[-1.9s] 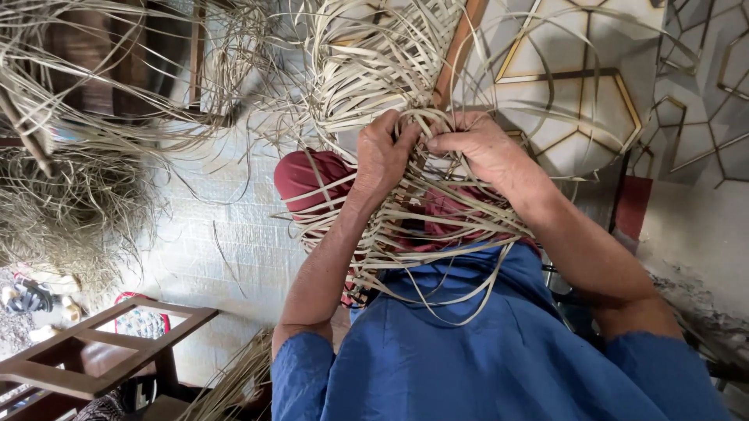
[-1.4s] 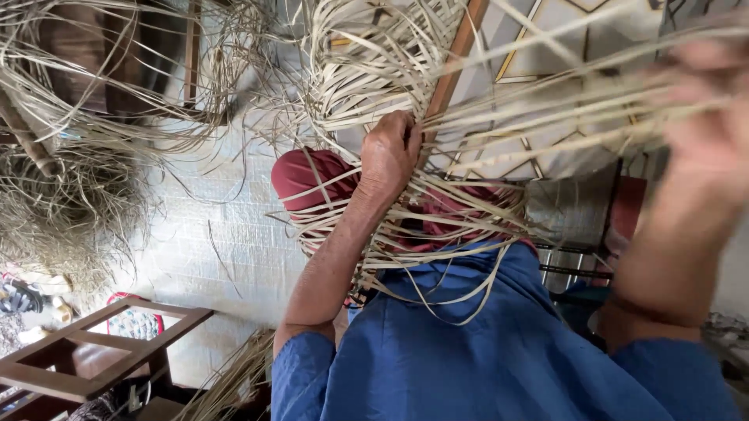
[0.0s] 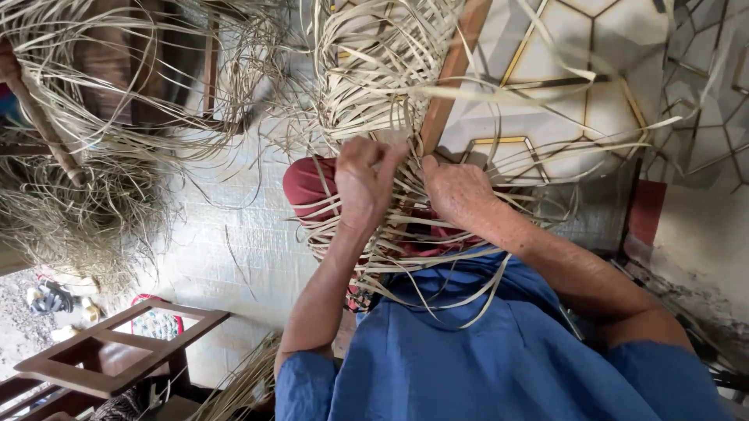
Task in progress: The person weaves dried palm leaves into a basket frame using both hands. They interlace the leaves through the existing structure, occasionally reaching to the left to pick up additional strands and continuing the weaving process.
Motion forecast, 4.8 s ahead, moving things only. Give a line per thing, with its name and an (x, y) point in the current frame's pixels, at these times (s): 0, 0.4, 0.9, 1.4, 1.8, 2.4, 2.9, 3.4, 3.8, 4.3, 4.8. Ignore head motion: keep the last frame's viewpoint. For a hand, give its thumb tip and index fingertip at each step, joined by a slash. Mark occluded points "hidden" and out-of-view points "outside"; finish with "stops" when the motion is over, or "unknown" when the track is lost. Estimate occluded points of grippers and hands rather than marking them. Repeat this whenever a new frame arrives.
left hand: (399, 141)/(388, 158) (408, 148)/(401, 140) (411, 143)/(403, 127) (398, 124)/(391, 145) (404, 154)/(397, 165) (21, 394)/(56, 389) (351, 169)/(345, 168) (185, 193)/(169, 189) (423, 157)/(397, 154) (398, 153)/(399, 162) (399, 153)/(397, 158)
right hand: (425, 179)/(434, 181) (425, 138)/(417, 122) (412, 128)/(414, 125) (417, 154)/(420, 147) (414, 161)/(413, 154) (413, 160)/(411, 153) (421, 138)/(413, 129) (428, 129)/(416, 124) (418, 120)/(402, 114) (422, 119)/(411, 112) (398, 114)/(400, 116)

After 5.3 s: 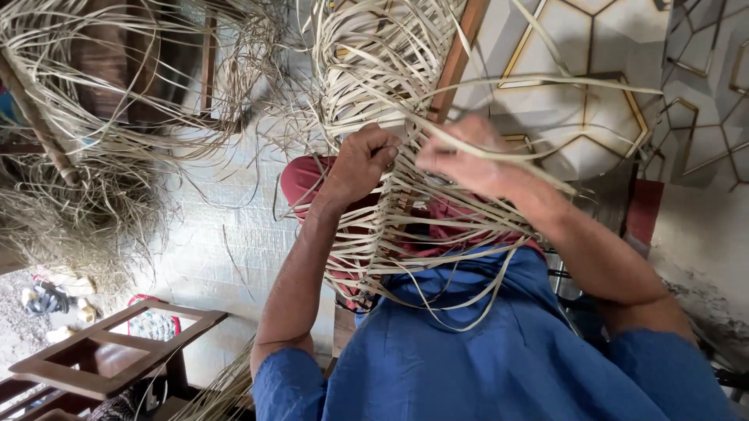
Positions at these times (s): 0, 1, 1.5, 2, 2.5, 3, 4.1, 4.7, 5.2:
left hand: (396, 151)/(399, 158) (405, 152)/(401, 159) (403, 145)/(402, 156) (416, 140)/(407, 155) (414, 139)/(403, 152) (413, 139)/(410, 150) (411, 135)/(410, 144) (421, 126)/(413, 139) (422, 130)/(412, 139)
right hand: (418, 157)/(423, 160) (425, 128)/(412, 127) (406, 141)/(406, 131) (420, 162)/(424, 160) (434, 158)/(440, 166) (436, 126)/(419, 125) (430, 148)/(437, 144) (448, 132)/(452, 127) (435, 143)/(438, 142)

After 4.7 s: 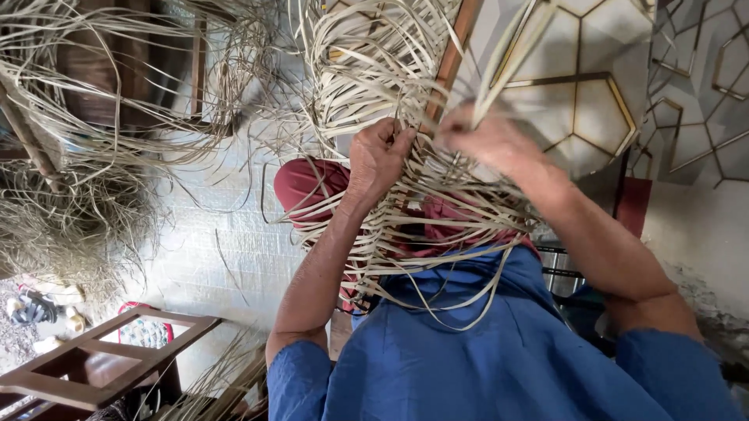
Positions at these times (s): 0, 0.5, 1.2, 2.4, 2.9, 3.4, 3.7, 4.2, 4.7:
left hand: (413, 128)/(405, 141) (414, 132)/(405, 141) (405, 137)/(401, 143) (411, 133)/(403, 142) (416, 133)/(397, 145) (406, 123)/(395, 140) (410, 117)/(397, 121) (297, 13)/(301, 17) (397, 136)/(385, 150)
right hand: (441, 133)/(445, 128) (428, 145)/(431, 143) (422, 116)/(420, 113) (415, 132)/(426, 135) (534, 124)/(519, 112) (714, 108)/(720, 101) (423, 162)/(440, 133) (420, 182)/(448, 186) (410, 132)/(404, 121)

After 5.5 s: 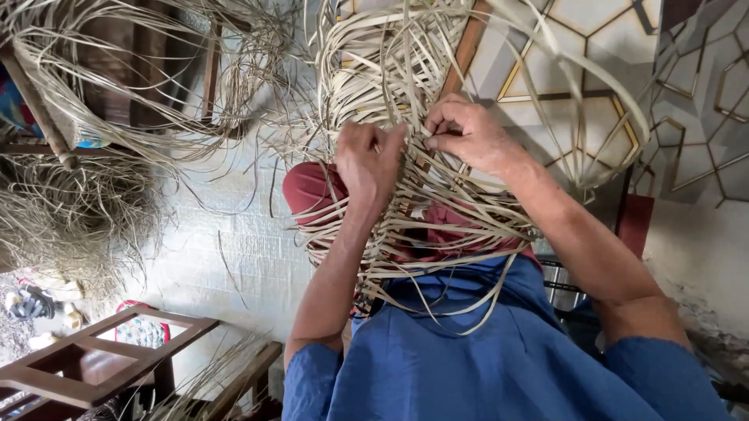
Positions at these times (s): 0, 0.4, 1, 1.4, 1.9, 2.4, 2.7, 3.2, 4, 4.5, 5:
palm-leaf weaving on a wooden pole: (414, 154) (417, 153) (415, 155) (420, 155) (413, 158) (401, 148) (387, 165) (408, 189) (412, 187) stops
left hand: (400, 127)/(382, 150) (417, 127)/(422, 130) (78, 158)/(64, 168) (205, 218)/(177, 219) (222, 281)/(161, 230) (243, 268)/(220, 245) (254, 277)/(238, 254) (368, 181)/(376, 175) (395, 194)/(388, 192) (400, 195)/(399, 199) (392, 201)/(399, 204)
right hand: (422, 146)/(426, 134) (423, 145)/(424, 137) (434, 149)/(433, 148) (441, 91)/(469, 69) (426, 99)/(452, 91) (444, 49)/(440, 62) (403, 101)/(408, 108) (428, 140)/(448, 140) (432, 141)/(455, 144) (423, 178)/(431, 183) (399, 175)/(400, 171)

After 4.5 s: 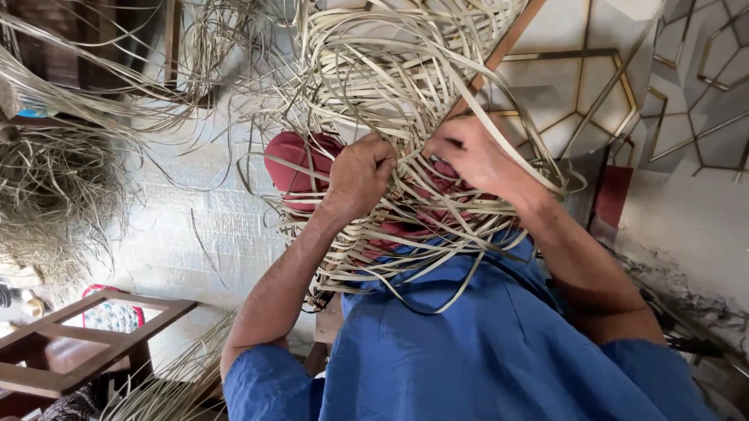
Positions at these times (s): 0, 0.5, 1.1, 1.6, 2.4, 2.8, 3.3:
left hand: (393, 166)/(391, 170) (384, 173)/(392, 176) (404, 168)/(400, 176) (406, 172)/(404, 175) (404, 169)/(396, 177) (411, 163)/(397, 176) (407, 163)/(394, 173)
right hand: (420, 146)/(427, 152) (394, 143)/(395, 138) (429, 196)/(427, 196) (431, 162)/(419, 164) (409, 140)/(413, 146) (417, 191)/(423, 190) (430, 185)/(430, 187)

